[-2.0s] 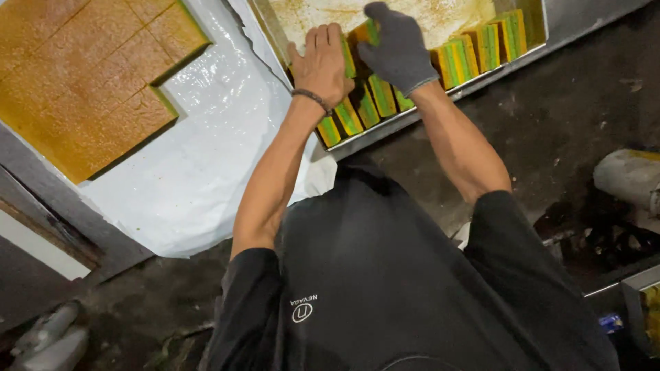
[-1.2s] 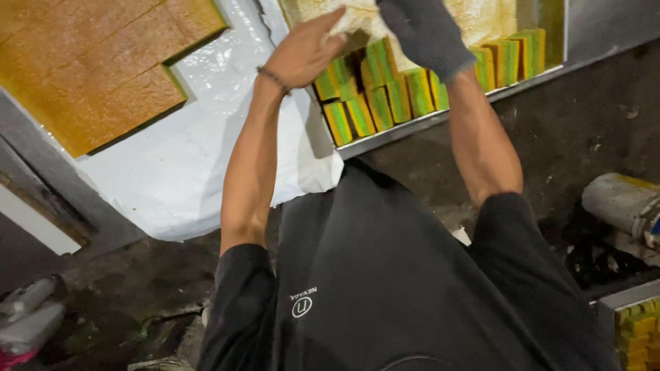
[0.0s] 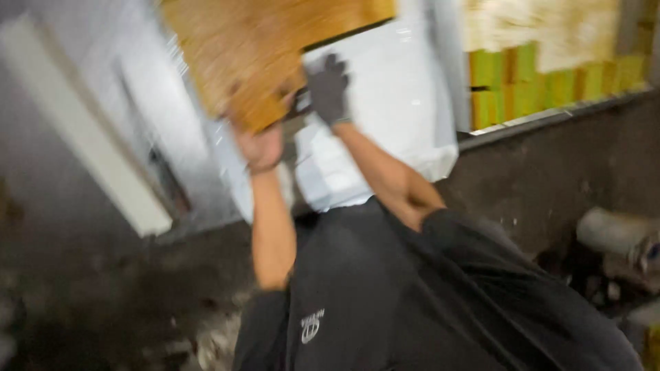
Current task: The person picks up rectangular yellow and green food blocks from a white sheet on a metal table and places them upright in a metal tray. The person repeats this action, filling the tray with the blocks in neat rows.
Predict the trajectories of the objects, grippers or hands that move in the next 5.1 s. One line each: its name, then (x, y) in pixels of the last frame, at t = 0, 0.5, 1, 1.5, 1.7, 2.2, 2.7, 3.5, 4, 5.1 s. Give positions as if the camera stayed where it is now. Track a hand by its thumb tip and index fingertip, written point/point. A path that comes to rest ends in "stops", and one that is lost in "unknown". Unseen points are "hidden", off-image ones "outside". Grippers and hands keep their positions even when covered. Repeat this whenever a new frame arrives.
yellow and green layered block: (513, 64) (513, 64) hidden hidden hidden (511, 60) (510, 59) (519, 53) stops
yellow and green layered block: (527, 60) (527, 60) (527, 60) (527, 60) (527, 60) (527, 60) (527, 60) (527, 60) (548, 46) hidden
yellow and green layered block: (258, 107) (278, 118) (579, 35) (547, 39) (543, 49) (559, 42) (559, 42) (559, 44) hidden hidden
yellow and green layered block: (294, 77) (327, 68) (585, 33) (571, 36) (565, 49) hidden hidden hidden hidden (592, 27)
yellow and green layered block: (495, 68) (495, 68) hidden hidden hidden hidden hidden hidden (508, 66) (488, 67)
left hand: (227, 107)/(237, 78) (291, 139)/(242, 103) (556, 65)/(570, 10) (538, 61)/(535, 17) (535, 54)/(524, 23) (506, 86)/(511, 33) (503, 85)/(511, 32) (523, 60)/(516, 26) (527, 39)/(517, 33) (488, 88)/(482, 44)
right hand: (306, 79)/(317, 59) (328, 74)/(352, 34) (587, 35)/(610, 17) (574, 26)/(574, 7) (570, 24)/(556, 23) (551, 61)/(544, 17) (549, 63)/(540, 17) (554, 71)/(539, 23) (552, 71)/(546, 16) (522, 80)/(511, 20)

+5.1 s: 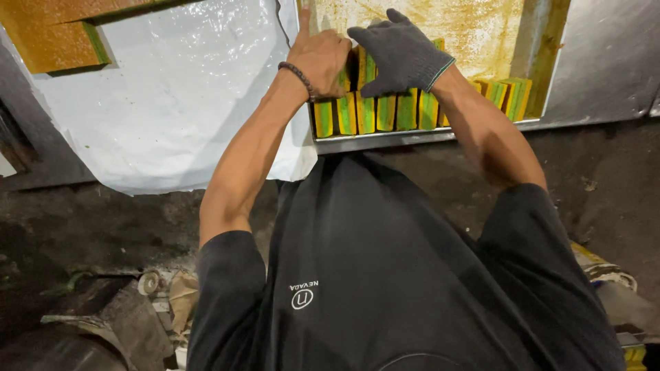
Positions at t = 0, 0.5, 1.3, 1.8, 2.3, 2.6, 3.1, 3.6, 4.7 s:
yellow and green layered block: (366, 67) (366, 64) (342, 53) (356, 63) (361, 67) (361, 65) stops
yellow and green layered block: (78, 45) (78, 45) (78, 45) (78, 45) (78, 45) (78, 45) (78, 45) (78, 45) (27, 49)
yellow and green layered block: (341, 74) (336, 33) (316, 63) (335, 66) (343, 75) (342, 72) (340, 68) (338, 63) (338, 63)
left hand: (342, 98)/(340, 47) (337, 57)/(330, 9) (311, 60)/(312, 40) (314, 62)/(318, 37) (342, 89)/(340, 39) (347, 91)/(340, 44) (345, 94)/(343, 43) (239, 56)/(217, 7) (28, 52)/(22, 41)
right hand: (364, 97)/(352, 25) (363, 79)/(358, 1) (340, 81)/(331, 6) (358, 86)/(345, 8) (358, 93)/(345, 15) (358, 89)/(347, 6) (360, 90)/(348, 6) unknown

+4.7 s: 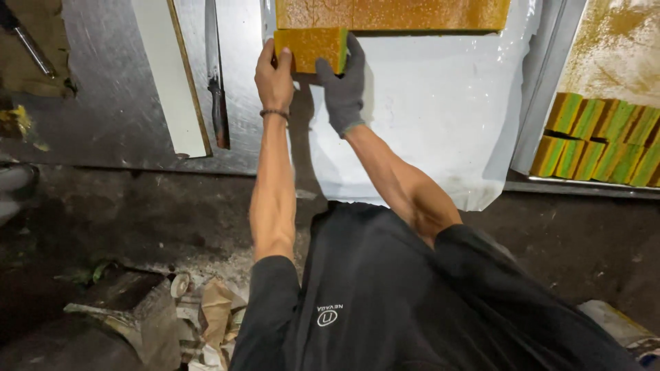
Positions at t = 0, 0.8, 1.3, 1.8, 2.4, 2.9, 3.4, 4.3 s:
yellow and green layered block: (292, 50) (613, 118) outside outside outside outside stops
yellow and green layered block: (327, 49) outside outside outside outside outside stops
yellow and green layered block: (445, 14) (445, 14) (445, 14) (445, 14) (445, 14) (445, 14) (445, 14) (383, 55)
yellow and green layered block: (487, 14) (487, 14) (487, 14) (487, 14) (487, 14) (487, 14) outside outside
left hand: (286, 49)/(271, 38) (540, 134)/(605, 61) outside (655, 142)/outside outside (524, 50)/(523, 15) (453, 42)/outside (386, 85)/(366, 36)
right hand: (323, 61)/(348, 35) outside outside outside outside outside outside outside

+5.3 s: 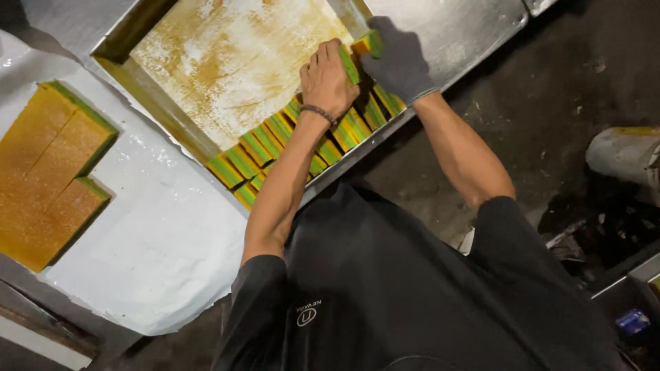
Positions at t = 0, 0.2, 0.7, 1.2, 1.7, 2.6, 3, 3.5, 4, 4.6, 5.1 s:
yellow and green layered block: (348, 64) (348, 63) (347, 79) (346, 79) (346, 79) (346, 79) (346, 79) (346, 79) (346, 79) (350, 81) hidden
yellow and green layered block: (366, 45) (361, 47) (366, 67) (359, 63) stops
yellow and green layered block: (85, 200) (85, 200) (85, 200) (85, 200) (85, 200) (143, 239) (377, 110) (401, 84) (400, 84) (401, 85) (399, 75)
left hand: (355, 87)/(338, 40) (357, 95)/(335, 49) (356, 99)/(332, 70) (272, 123)/(241, 82) (55, 262)/(38, 267) (108, 231)/(162, 185) (194, 212)/(216, 164) (198, 223)/(205, 175) (275, 185)/(255, 142) (365, 62)/(356, 46) (356, 54)/(357, 49)
right hand: (363, 54)/(371, 22) (359, 55)/(363, 29) (353, 53)/(337, 39) (384, 26)/(381, 25) (126, 192)/(125, 166) (161, 246)/(94, 222) (381, 147)/(362, 80) (402, 97)/(381, 57) (405, 107)/(379, 59) (406, 110)/(386, 53) (396, 84)/(401, 39)

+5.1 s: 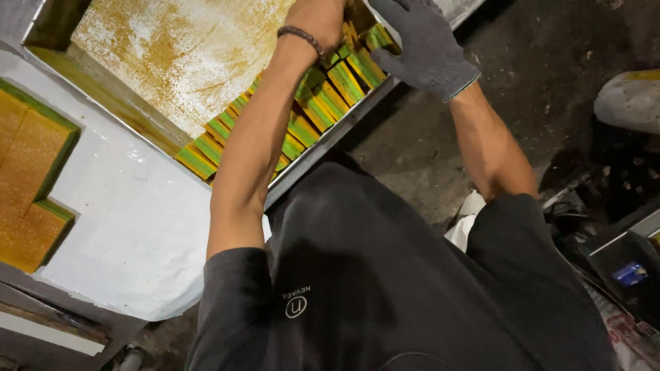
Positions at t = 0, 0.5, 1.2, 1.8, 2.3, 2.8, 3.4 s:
yellow and green layered block: (379, 41) (381, 45) (381, 45) (381, 45) (381, 45) (382, 58) (373, 56)
left hand: (331, 18)/(333, 11) (347, 33)/(343, 15) (342, 61)/(348, 44) (342, 63)/(345, 49) (338, 60)/(344, 37) (341, 54)/(336, 50) (325, 136)/(299, 96)
right hand: (376, 54)/outside (393, 81)/(399, 64) (361, 115)/(382, 75) (363, 112)/(371, 80) (390, 64)/(399, 32) (363, 35)/(369, 29) (349, 125)/(345, 106)

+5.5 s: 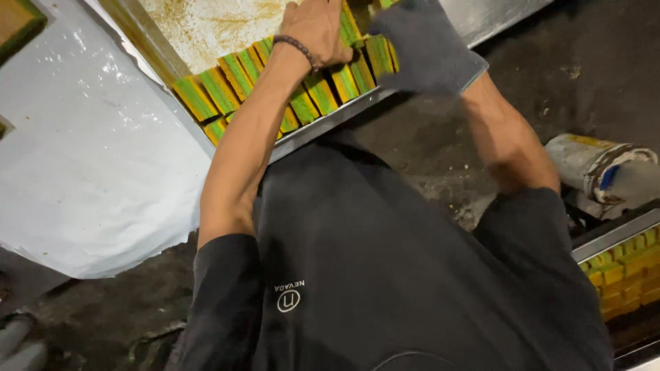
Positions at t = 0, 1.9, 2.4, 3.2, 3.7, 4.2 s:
yellow and green layered block: (348, 26) hidden hidden (357, 15) stops
yellow and green layered block: hidden hidden (387, 11) (370, 9) stops

